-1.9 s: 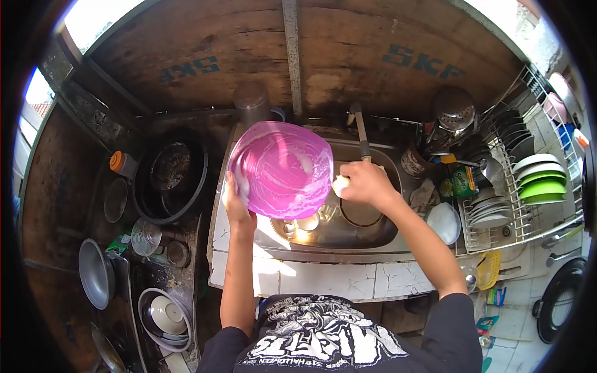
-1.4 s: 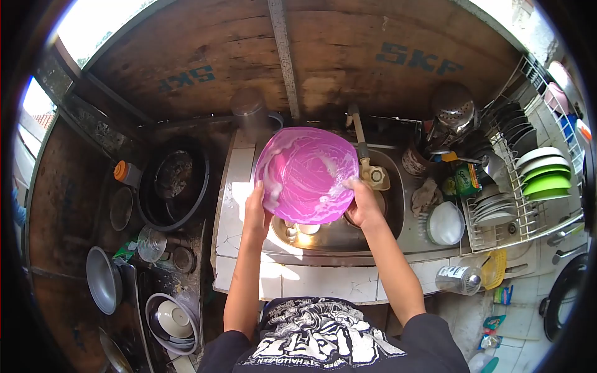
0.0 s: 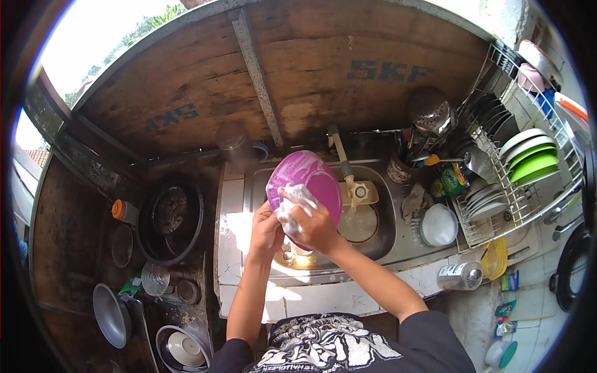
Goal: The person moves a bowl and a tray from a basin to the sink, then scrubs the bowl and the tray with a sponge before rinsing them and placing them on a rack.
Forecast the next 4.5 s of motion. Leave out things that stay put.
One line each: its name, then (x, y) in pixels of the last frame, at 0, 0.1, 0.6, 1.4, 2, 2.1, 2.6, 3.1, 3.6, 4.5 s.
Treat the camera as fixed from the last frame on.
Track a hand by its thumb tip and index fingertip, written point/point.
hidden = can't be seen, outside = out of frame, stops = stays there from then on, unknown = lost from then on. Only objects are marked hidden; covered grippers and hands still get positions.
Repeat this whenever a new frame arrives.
pink plastic bowl: (305, 193) (295, 185) (285, 187) (276, 187) (290, 208) (292, 211) (285, 216) (285, 221) (256, 198) (283, 195)
yellow soapy sponge: (291, 212) (295, 229) (280, 220) (300, 149) (293, 205) (291, 203) (305, 195) (270, 171) (306, 173) (298, 184)
left hand: (282, 206)/(286, 194) (268, 197)/(270, 190) (246, 199)/(253, 189) (230, 209)/(241, 195) (259, 195)/(268, 188) (259, 197)/(270, 190) (259, 199)/(268, 190) (242, 203)/(251, 192) (198, 210)/(214, 192) (238, 198)/(252, 193)
right hand: (285, 218)/(291, 212) (291, 238)/(292, 234) (278, 231)/(269, 216) (298, 148)/(295, 138) (290, 211)/(287, 188) (290, 213)/(282, 191) (301, 201)/(300, 166) (269, 172)/(257, 151) (304, 165)/(301, 148) (296, 181)/(289, 167)

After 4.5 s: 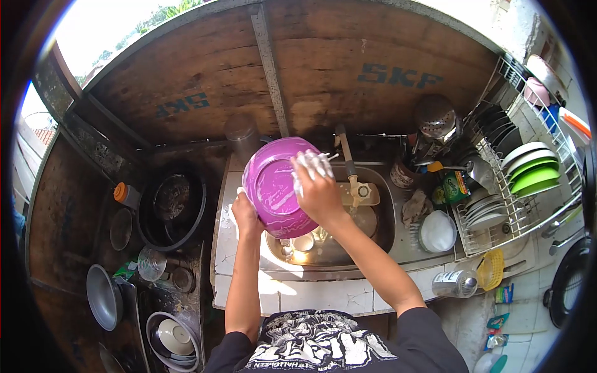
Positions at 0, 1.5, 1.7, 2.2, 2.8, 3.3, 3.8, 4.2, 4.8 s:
pink plastic bowl: (287, 188) (290, 188) (281, 182) (281, 196) (263, 189) (296, 191) (276, 190) (279, 200) (298, 209)
yellow soapy sponge: (304, 177) (262, 192) (296, 217) (304, 194) (307, 204) (337, 212) (309, 181) (297, 173) (279, 182)
left hand: (243, 188)/(257, 184) (242, 178)/(253, 177) (230, 176)/(244, 173) (243, 179)/(256, 179) (216, 182)/(231, 181) (268, 204)/(254, 189) (249, 207)/(245, 182) (242, 205)/(247, 193) (253, 207)/(258, 195)
right hand: (302, 174)/(297, 159) (260, 207)/(245, 179) (290, 225)/(279, 202) (300, 197)/(296, 166) (304, 203)/(306, 182) (325, 182)/(321, 182) (300, 157)/(298, 150) (286, 178)/(297, 160) (285, 193)/(283, 190)

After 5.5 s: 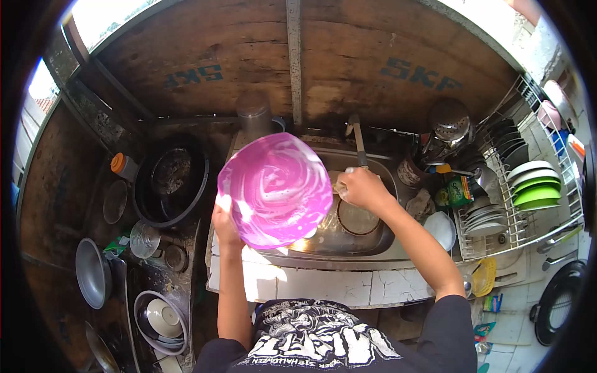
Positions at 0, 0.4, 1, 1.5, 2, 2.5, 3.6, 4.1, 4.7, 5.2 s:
pink plastic bowl: (275, 191) (252, 179) (352, 222) (373, 210) (370, 202) (354, 202) (369, 193) (387, 200) (359, 205) (350, 213)
yellow soapy sponge: (340, 186) (405, 239) (440, 236) stops
left hand: (228, 195)/(233, 184) (215, 193)/(219, 184) (325, 223)/(329, 218) (349, 212)/(353, 208) (347, 208)/(350, 204) (331, 211)/(334, 207) (346, 203)/(348, 194) (362, 213)/(363, 212) (337, 201)/(340, 199) (326, 212)/(330, 205)
right hand: (345, 187)/(345, 183) (406, 238)/(408, 231) (394, 225)/(401, 214) (353, 212)/(355, 200) (355, 198)/(360, 182) (353, 197)/(357, 182) (378, 230)/(374, 215) (416, 194)/(418, 184) (379, 218)/(391, 209) (337, 203)/(341, 186)

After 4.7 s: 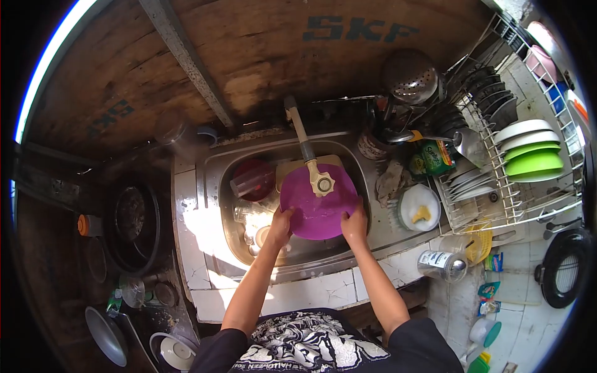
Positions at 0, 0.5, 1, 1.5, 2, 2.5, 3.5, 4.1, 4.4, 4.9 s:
pink plastic bowl: (319, 200) (310, 214) (307, 202) (342, 191) (374, 185) (355, 240) (308, 205) (348, 205) (334, 190) (292, 196)
left hand: (291, 204)/(296, 199) (282, 221)/(285, 211) (279, 209)/(282, 201) (313, 187)/(316, 187) (320, 202)/(322, 199) (322, 212)/(333, 213) (269, 196)/(279, 196) (309, 199)/(314, 200) (297, 190)/(306, 189) (251, 188)/(258, 188)
right hand: (345, 210)/(357, 196) (292, 206)/(293, 186) (325, 222)/(324, 205) (373, 187)/(372, 176) (400, 194)/(403, 174) (370, 270)/(358, 262) (340, 209)/(334, 199) (382, 203)/(376, 192) (368, 198)/(365, 190) (329, 192)/(321, 186)

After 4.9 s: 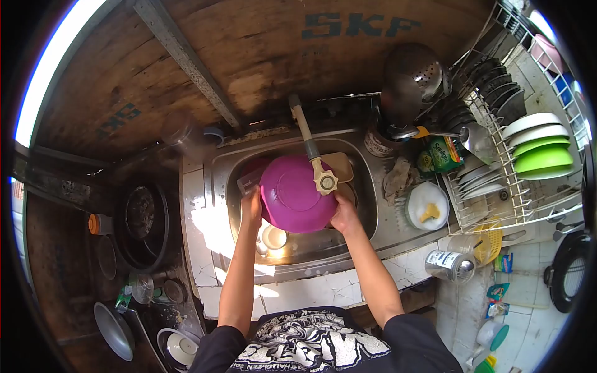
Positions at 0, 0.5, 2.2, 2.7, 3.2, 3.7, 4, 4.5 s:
pink plastic bowl: (298, 194) (362, 203) (394, 194) (458, 219) (554, 243) (556, 207) (557, 201) (552, 184)
left hand: (257, 186)/(264, 187) (299, 206)/(303, 199) unknown
right hand: (335, 190)/(326, 184) (393, 195)/(388, 192) (419, 208)/(414, 203) (497, 246)/(495, 234) (566, 271)/(570, 259) (570, 221)/(572, 216) (555, 214)/(561, 217) (552, 184)/(553, 178)

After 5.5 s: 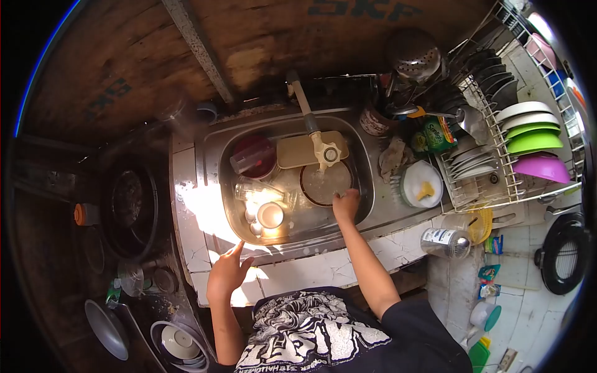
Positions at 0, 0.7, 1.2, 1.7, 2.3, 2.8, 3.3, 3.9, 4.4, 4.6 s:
yellow soapy sponge: (425, 191) (425, 191) (425, 191) (425, 191) (426, 186) (430, 184) (433, 183) (296, 206) (250, 187) (237, 213)
cream plate with brown rim: (326, 183) (349, 177) (369, 183) (322, 185) (327, 177) (254, 169) (222, 184) (253, 208) (243, 210) (256, 206)
left hand: (252, 259)/(240, 242) (266, 258)/(254, 241) (274, 258)/(264, 243) (302, 197)/(302, 191) (306, 181)/(304, 172) (241, 192)/(223, 167) (205, 205)/(197, 191) (222, 212)/(225, 203) (213, 216)/(215, 203) (222, 213)/(226, 200)
right hand: (335, 195)/(346, 191) (364, 175)/(367, 160) (393, 181)/(388, 166) (344, 188)/(342, 179) (416, 186)/(426, 174) (425, 185)/(429, 174) (430, 176)/(434, 173) (306, 224)/(299, 188) (257, 211)/(242, 201) (250, 223)/(237, 212)

